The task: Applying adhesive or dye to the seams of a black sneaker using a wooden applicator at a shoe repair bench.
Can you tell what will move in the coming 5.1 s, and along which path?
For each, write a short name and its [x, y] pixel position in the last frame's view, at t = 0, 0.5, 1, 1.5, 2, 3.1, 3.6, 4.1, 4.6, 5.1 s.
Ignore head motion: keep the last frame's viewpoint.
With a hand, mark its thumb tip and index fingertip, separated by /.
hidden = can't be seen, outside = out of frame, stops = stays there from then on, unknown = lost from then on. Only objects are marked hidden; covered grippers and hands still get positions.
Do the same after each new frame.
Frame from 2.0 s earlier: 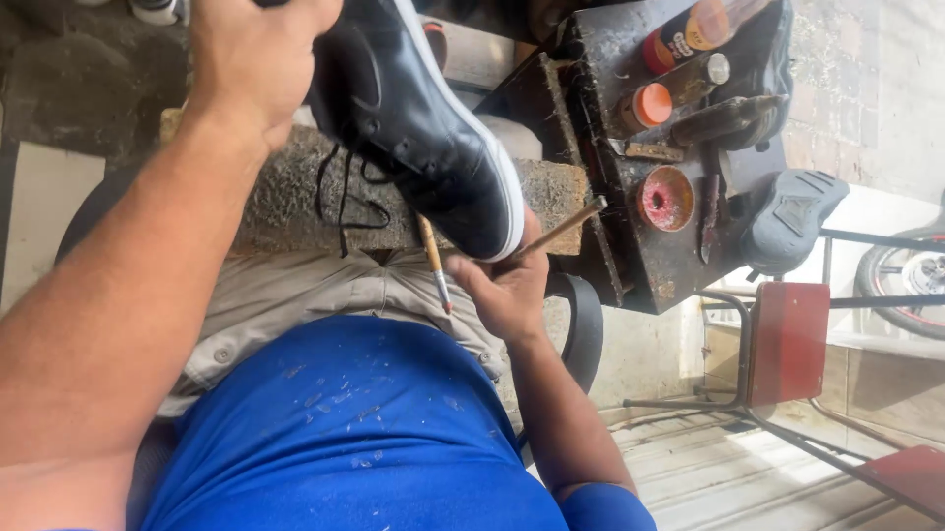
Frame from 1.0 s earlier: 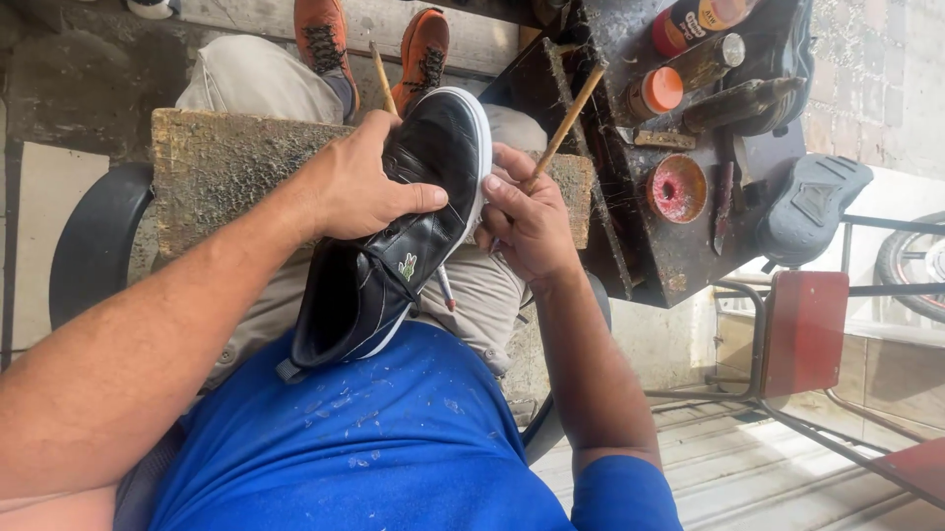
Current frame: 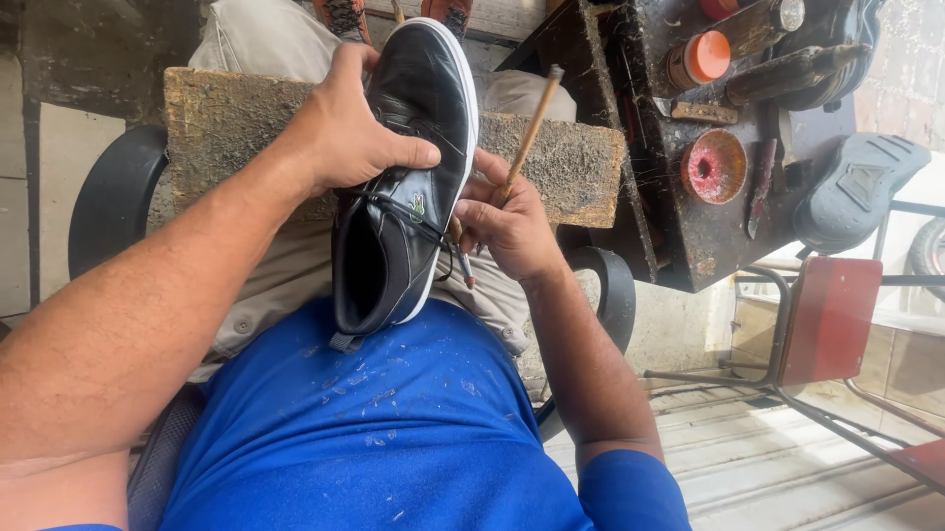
black sneaker with white sole: [406, 180] [399, 179] [431, 141] [444, 118] [422, 105] [455, 198] [429, 215] [414, 220] [417, 224] [421, 223]
wooden-handled brush: [529, 136] [519, 149] [508, 125] [532, 133] [651, 184] [667, 62] [698, 102] [624, 229] [648, 234] [632, 233]
left hand: [431, 162]/[381, 71] [427, 191]/[373, 66] [498, 190]/[562, 204] [475, 186]/[442, 87] [443, 141]/[364, 28] [447, 264]/[442, 133] [484, 127]/[471, 75] [450, 117]/[436, 89] [453, 122]/[444, 97] [458, 135]/[453, 98]
right hand: [455, 210]/[455, 149] [453, 211]/[458, 148] [568, 222]/[471, 177] [495, 252]/[471, 185] [609, 177]/[558, 174] [582, 115]/[554, 69] [611, 112]/[547, 109] [529, 162]/[537, 173] [553, 137]/[561, 147] [537, 141]/[553, 155]

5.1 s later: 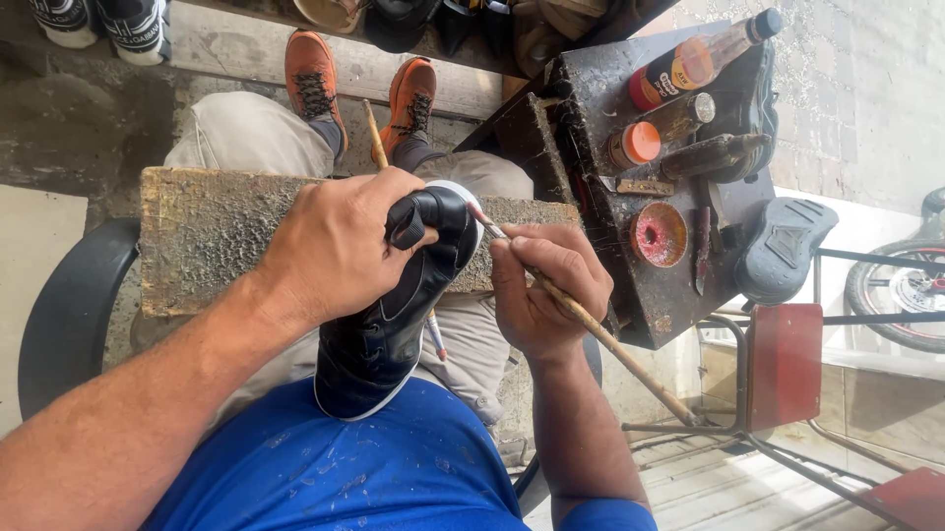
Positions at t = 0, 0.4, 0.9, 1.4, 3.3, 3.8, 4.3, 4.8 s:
black sneaker with white sole: [391, 305] [387, 306] [381, 303] [354, 272] outside outside outside hidden
wooden-handled brush: [583, 316] [550, 336] [531, 326] [557, 258] hidden hidden hidden [502, 236]
left hand: [423, 227]/[418, 195] [415, 228]/[415, 203] [400, 218]/[401, 198] [339, 176]/[331, 143] outside outside outside [220, 157]/outside
right hand: [494, 237]/[509, 248] [477, 246]/[486, 258] [467, 236]/[473, 250] [482, 294]/[466, 279] unknown

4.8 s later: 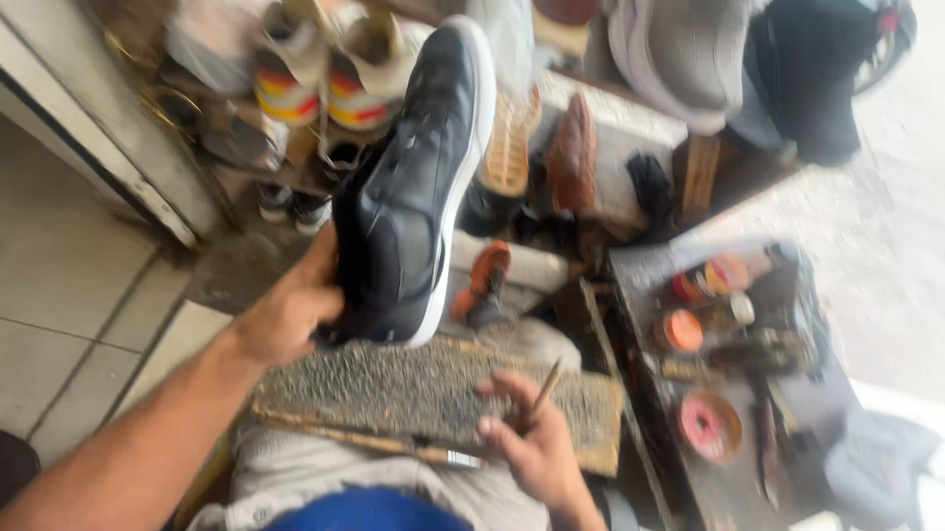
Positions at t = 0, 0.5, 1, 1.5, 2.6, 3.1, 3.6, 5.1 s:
black sneaker with white sole: [413, 192] [447, 434] [427, 455] [439, 463] [429, 462] [407, 440] [312, 455] [377, 459]
wooden-handled brush: [542, 395] [519, 412] [545, 395] [544, 365] [534, 366] [534, 391] [526, 381] [526, 381]
wooden-handled brush: [391, 444] [391, 444] hidden hidden hidden hidden [395, 455] [536, 360]
left hand: [351, 312]/[383, 217] [370, 419]/[370, 332] [456, 408]/[429, 319] [461, 403]/[443, 333] [459, 398]/[440, 339] [434, 370]/[413, 309] [361, 357]/[358, 354] [421, 394]/[415, 329]
right hand: [482, 425]/[494, 377] [467, 507]/[454, 424] [479, 436]/[479, 391] [479, 404]/[484, 382] [551, 422]/[548, 389] [537, 427]/[556, 398] [452, 481]/[447, 475] [581, 449]/[583, 454]

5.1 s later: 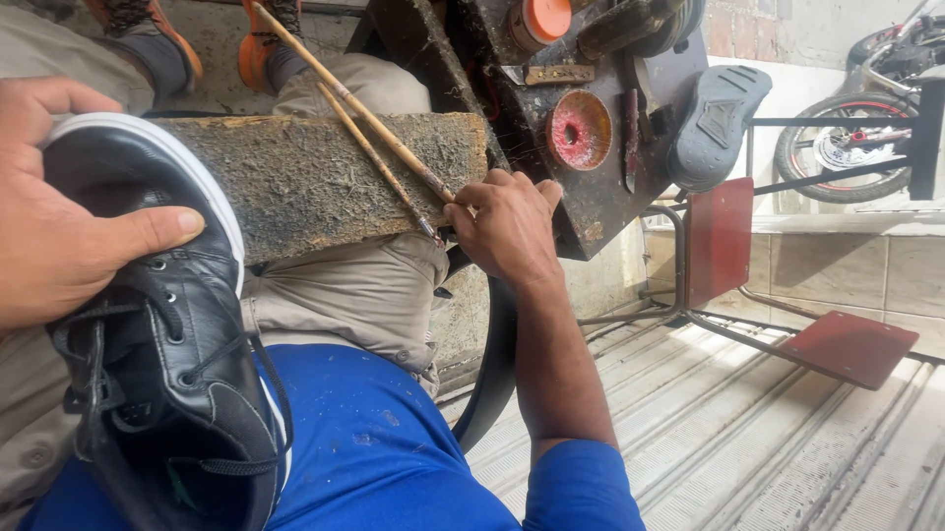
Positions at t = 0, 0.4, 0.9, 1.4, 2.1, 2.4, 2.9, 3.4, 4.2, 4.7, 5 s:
black sneaker with white sole: [162, 332] [162, 327] [204, 330] [228, 334] [212, 363] [224, 359] [233, 352] [231, 337] [242, 339] stops
wooden-handled brush: [362, 111] [282, 108] stops
dark grimy glass bottle: [632, 22] [632, 22] [648, 2] [364, 186] [334, 233] [312, 234] [288, 249] [284, 237] stops
left hand: [191, 217]/[111, 112] [189, 217]/[130, 120] [207, 215]/[148, 111] [203, 227]/[174, 140] [227, 274]/[155, 155] [228, 265]/[170, 161] [224, 258]/[181, 147] [222, 248]/[192, 161] [221, 247]/[199, 147] [230, 248]/[208, 146] [227, 250]/[208, 149]
right hand: [449, 208]/[453, 211] [576, 127]/[604, 110] [619, 1]/outside [372, 198]/[354, 154] [362, 240]/[330, 203] [350, 241]/[305, 205] [332, 214]/[280, 215] [334, 208]/[277, 205] [334, 210]/[283, 208] [345, 211]/[289, 206] [349, 214]/[291, 207]

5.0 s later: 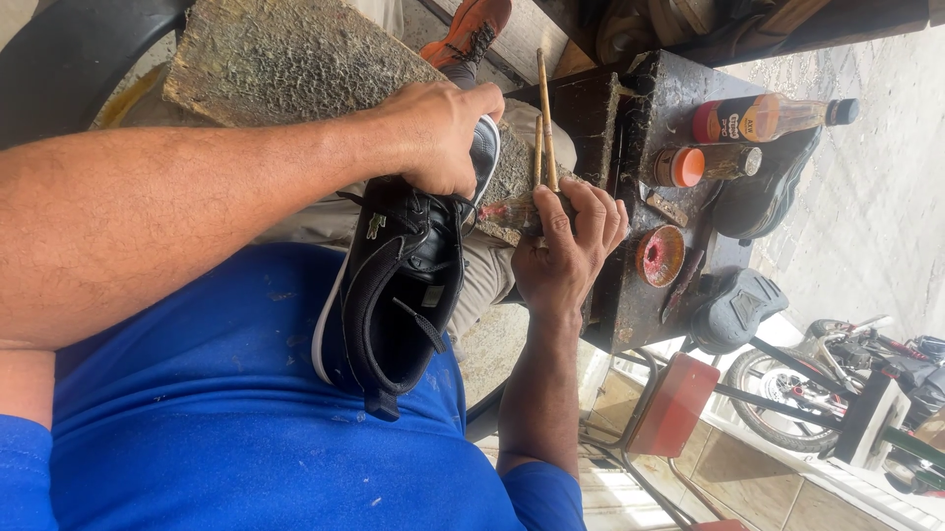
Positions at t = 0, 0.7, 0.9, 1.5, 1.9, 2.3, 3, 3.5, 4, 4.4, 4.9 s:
black sneaker with white sole: [408, 263] [405, 251] stops
dark grimy glass bottle: [520, 214] [521, 213] [520, 212] [524, 213] [525, 217] [521, 216] [520, 213] [521, 214] [530, 212] [531, 213] [537, 236]
right hand: [549, 223]/[538, 196] [545, 230]/[534, 193] [545, 220]/[533, 191] [550, 219]/[538, 190] [548, 227]/[538, 191] [545, 225]/[537, 190] [546, 224]/[535, 191] [546, 225]/[534, 190] [549, 223]/[540, 189] [544, 231]/[542, 189] [535, 255]/[535, 204]

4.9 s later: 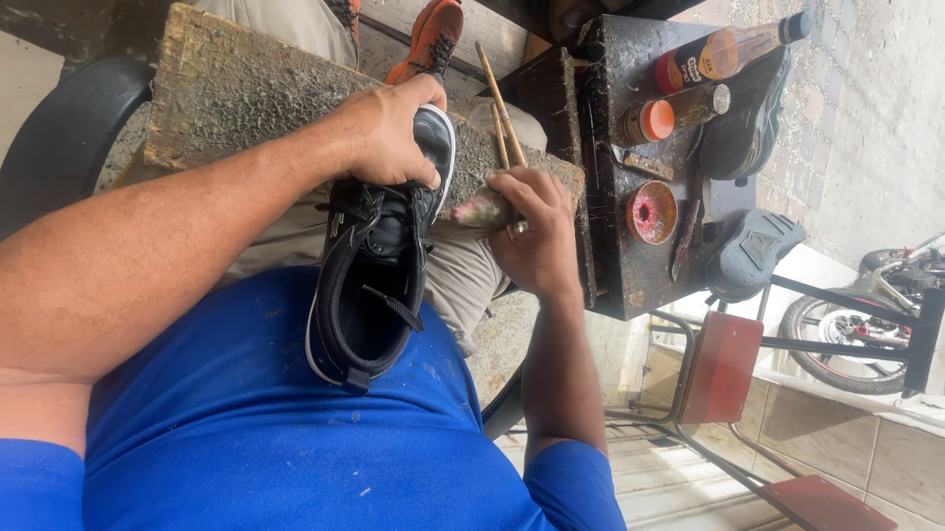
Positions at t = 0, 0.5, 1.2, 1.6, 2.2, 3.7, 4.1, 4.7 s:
black sneaker with white sole: [380, 246] [384, 260] [369, 241] [369, 256] [383, 256] [392, 272] stops
wooden-handled brush: [501, 143] [501, 143] [501, 143] [501, 143] [586, 164] [551, 259] [559, 261] [597, 243]
dark grimy glass bottle: [495, 208] [751, 139] [715, 154] [721, 135] stops
left hand: [432, 187]/[436, 119] [441, 196]/[448, 130] [430, 185]/[430, 117] [429, 187]/[433, 113] [428, 182]/[440, 113] [437, 186]/[457, 120] stops
right hand: [505, 230]/[490, 181] [692, 190]/[759, 105] [699, 143]/[731, 151] [698, 185]/[729, 168] [537, 230]/[544, 223] [487, 218]/[498, 226] [484, 227]/[497, 236] [503, 227]/[526, 227]

